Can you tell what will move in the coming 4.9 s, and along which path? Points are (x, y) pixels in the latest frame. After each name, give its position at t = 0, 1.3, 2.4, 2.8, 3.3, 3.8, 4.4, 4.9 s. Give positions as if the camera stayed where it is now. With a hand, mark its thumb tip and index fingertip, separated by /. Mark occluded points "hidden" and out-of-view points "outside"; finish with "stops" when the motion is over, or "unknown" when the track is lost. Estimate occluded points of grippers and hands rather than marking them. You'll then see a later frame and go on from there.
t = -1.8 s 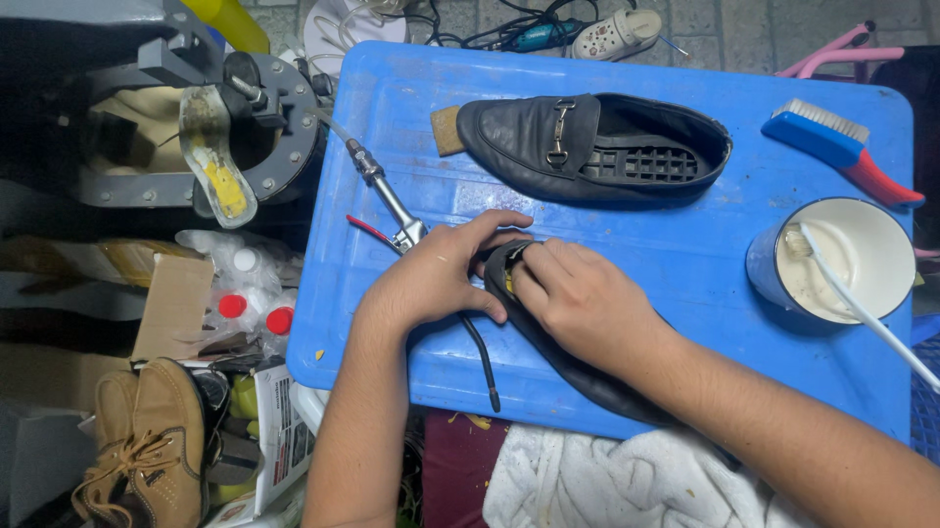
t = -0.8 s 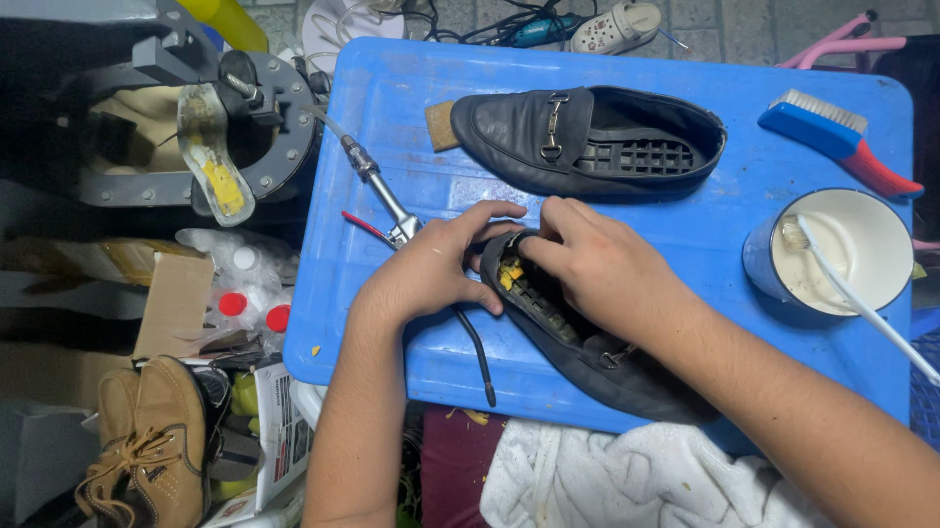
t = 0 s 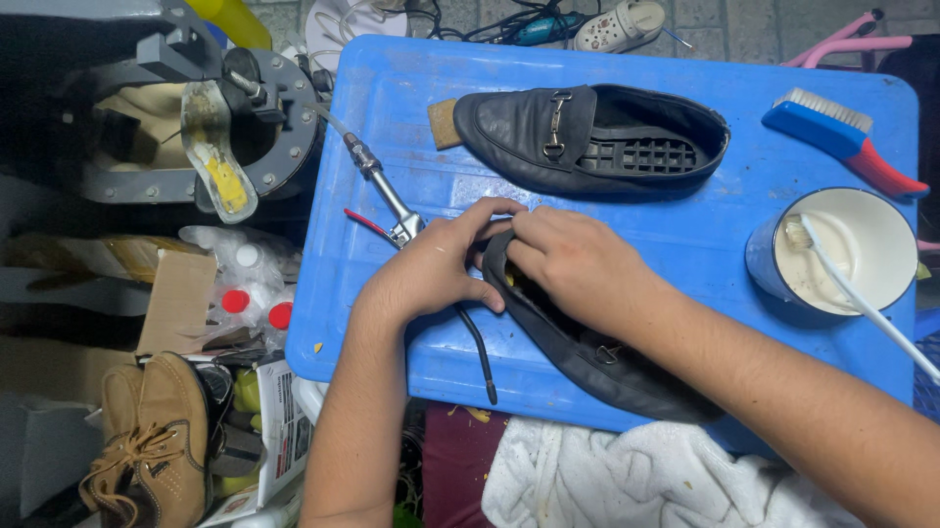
black leather loafer: (596, 349) (599, 350) (601, 348) (602, 349) (600, 349) (600, 350) (598, 347) (578, 362)
right hand: (526, 277)/(512, 257) (528, 279)/(525, 262) (528, 283)/(518, 268) (539, 280)/(527, 258) (538, 277)/(524, 260) (544, 273)/(518, 262) (536, 277)/(520, 268) (553, 292)/(556, 285)

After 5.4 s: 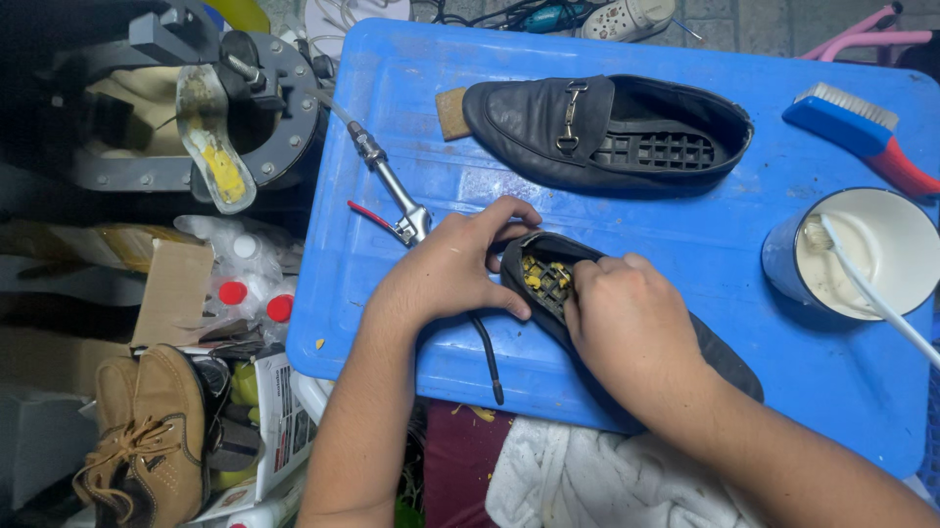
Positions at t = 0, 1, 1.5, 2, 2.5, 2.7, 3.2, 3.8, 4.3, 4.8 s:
black leather loafer: (599, 374) (595, 364) (631, 325) (639, 325) (647, 324) (652, 321) (641, 319) (640, 322) (642, 321) (657, 322)
left hand: (523, 323)/(531, 224) (534, 331)/(537, 236) (535, 333)/(533, 240) (537, 337)/(535, 243) (537, 334)/(536, 241) (535, 330)/(535, 238) (530, 324)/(537, 235) (530, 322)/(538, 232) (526, 321)/(544, 232) (528, 319)/(546, 230)
right hand: (574, 300)/(590, 295) (585, 314)/(607, 317) (589, 308)/(606, 308) (581, 298)/(591, 295) (575, 296)/(586, 293) (575, 298)/(576, 282) stops

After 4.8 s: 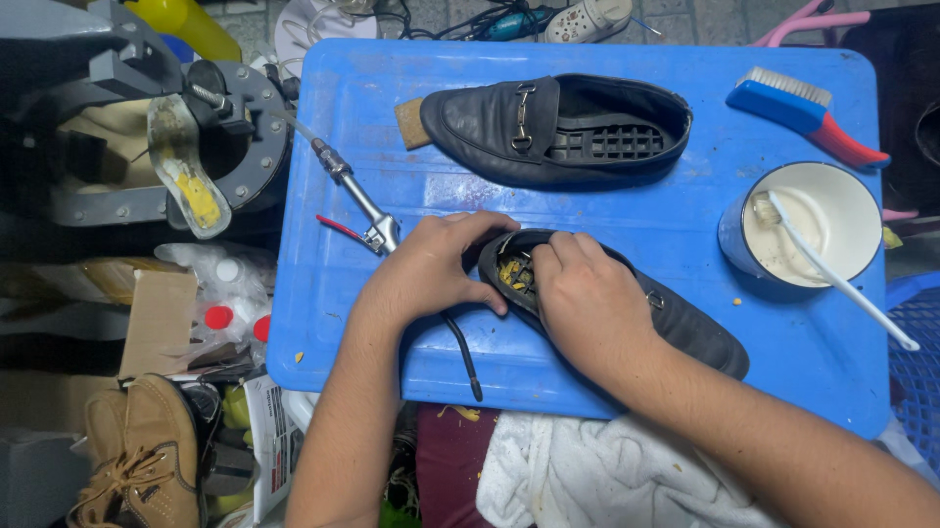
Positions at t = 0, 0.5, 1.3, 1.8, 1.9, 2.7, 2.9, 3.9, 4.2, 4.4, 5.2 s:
black leather loafer: (624, 308) (617, 312) (618, 314) (609, 315) (609, 322) (593, 348) (591, 348) (595, 308) (578, 326) stops
small metal scraping tool: hidden hidden hidden hidden hidden hidden hidden (625, 214) (596, 221) (583, 216) (292, 330)
left hand: (503, 315)/(514, 228) (500, 312)/(516, 227) (502, 312)/(518, 224) (497, 308)/(519, 224) (496, 308)/(518, 224) (499, 311)/(514, 226) (501, 311)/(515, 226) (495, 309)/(501, 211) (449, 306)/(444, 254) (424, 418)/(424, 373) (247, 491)/(190, 458)
right hand: (547, 290)/(546, 269) (549, 294)/(546, 274) (542, 283)/(538, 262) (530, 289)/(526, 271) (526, 292)/(523, 277) (535, 294)/(524, 278) (533, 290)/(521, 272) (637, 226)/(645, 206) (610, 230)/(618, 214) (596, 226)/(598, 206) (301, 342)/(277, 331)

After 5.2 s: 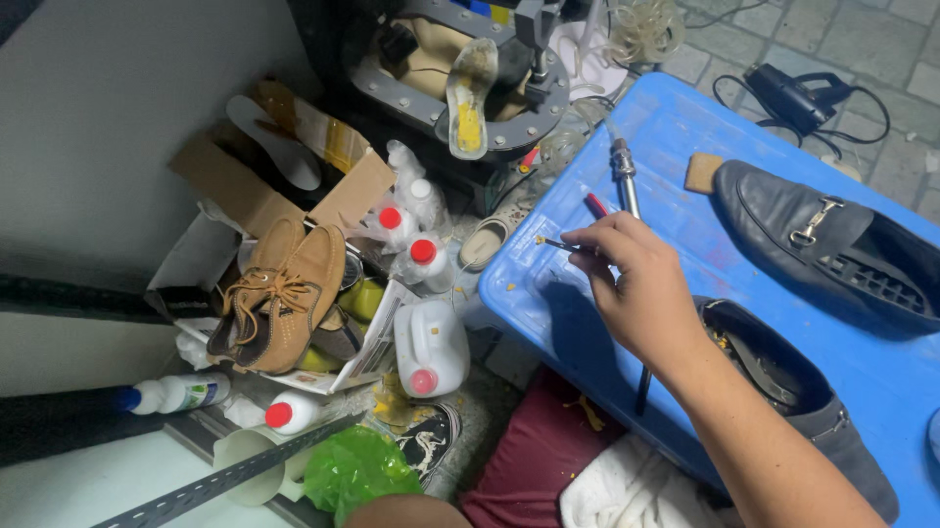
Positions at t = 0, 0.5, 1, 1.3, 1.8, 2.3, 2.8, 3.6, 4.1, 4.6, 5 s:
black leather loafer: (793, 403) (793, 403) (793, 403) (793, 403) (762, 367) (410, 376) (358, 352) (315, 351) (313, 360) (332, 374) (317, 369)
metal air blow gun with red lever: (629, 202) (629, 202) (629, 202) (629, 202) (629, 202) (629, 202) (577, 237) (435, 275) stops
small metal scraping tool: (562, 245) (507, 278) (703, 260) (765, 295) (872, 355) (872, 355) hidden hidden hidden hidden hidden
left hand: (537, 339)/(516, 286) (519, 297)/(498, 258) (425, 270)/(421, 262) (462, 262)/(458, 252) (541, 408)/(544, 388) (301, 346)/(362, 287) (265, 303)/(311, 277) (226, 342)/(247, 310) (222, 350)/(239, 321) (234, 340)/(263, 320) (205, 356)/(239, 332)
right hand: (579, 258)/(570, 238) (530, 283)/(520, 269) (721, 287)/(718, 261) (807, 371)/(863, 314) (743, 382)/(803, 319) (539, 365)/(500, 298) (611, 214)/(548, 207) (473, 268)/(467, 247) (474, 269)/(469, 247) (461, 275)/(472, 252) (464, 277)/(467, 255)

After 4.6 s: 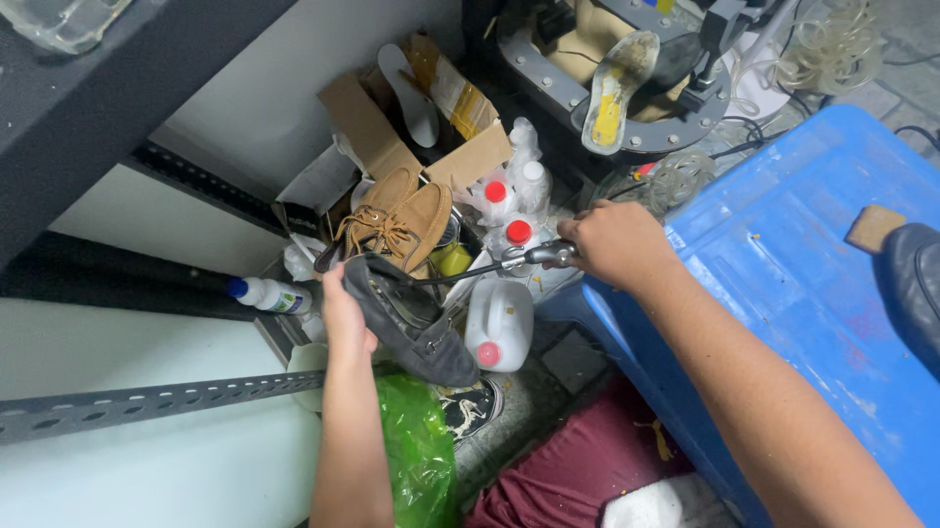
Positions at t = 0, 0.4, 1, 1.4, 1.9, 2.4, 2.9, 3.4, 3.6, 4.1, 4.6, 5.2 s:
black leather loafer: (410, 321) (397, 312) (420, 301) (406, 299) (399, 284) (405, 274) (432, 295) (429, 308) (429, 313) (429, 320) (422, 323) (405, 321)
metal air blow gun with red lever: (532, 257) (529, 261) (498, 262) (496, 263) (498, 263) (495, 262) (492, 262) (487, 263) (488, 268) (484, 270) (489, 280) (499, 285)
left hand: (336, 264)/(363, 254) (308, 271)/(340, 259) (324, 275)/(351, 256) (313, 296)/(334, 267) (309, 306)/(320, 275) (312, 308)/(327, 270) (330, 285)/(352, 264) (338, 277)/(366, 263) (339, 274)/(372, 263) (331, 273)/(376, 266) (314, 273)/(370, 265) (304, 268)/(364, 262)
right hand: (561, 262)/(578, 241) (563, 265)/(571, 243) (537, 265)/(533, 242) (540, 267)/(536, 248) (535, 264)/(537, 250) (537, 265)/(535, 247) (537, 264)/(531, 245) (524, 268)/(529, 251) (524, 269)/(531, 258) (524, 271)/(529, 259) (532, 276)/(533, 264) (543, 269)/(548, 270)

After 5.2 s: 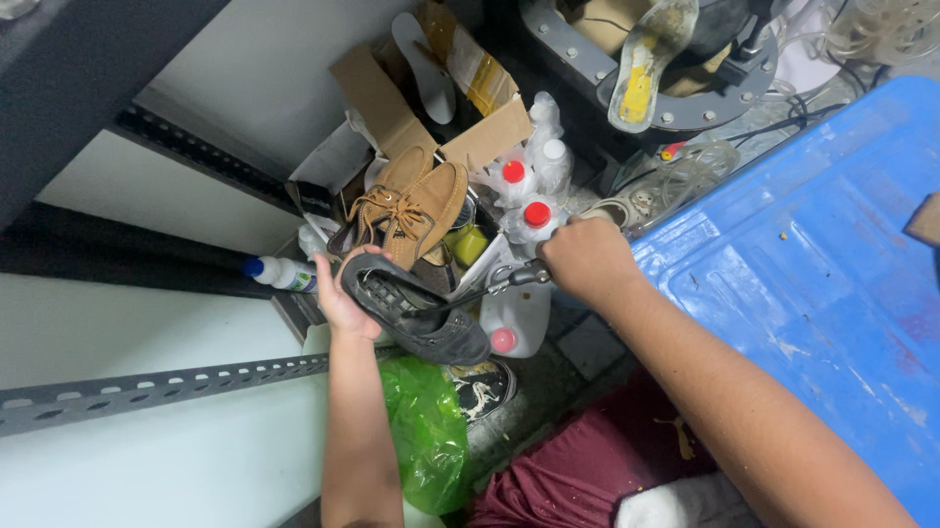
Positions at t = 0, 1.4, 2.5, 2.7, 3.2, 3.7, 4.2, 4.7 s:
black leather loafer: (414, 311) (424, 285) (447, 297) (444, 303) (438, 314) (422, 325) (428, 323) (407, 320)
left hand: (312, 256)/(373, 251) (319, 294)/(346, 263) (343, 274)/(369, 260) (345, 270)/(376, 260) (340, 261)/(388, 260) (318, 255)/(389, 259) (319, 259)/(386, 256) (313, 253)/(385, 257)
right hand: (558, 262)/(563, 264) (554, 252)/(557, 249) (550, 251)/(552, 248) (550, 251)/(550, 249) (549, 251)/(553, 250) (552, 257)/(555, 258) (550, 253)/(553, 252) (555, 263)/(561, 265)

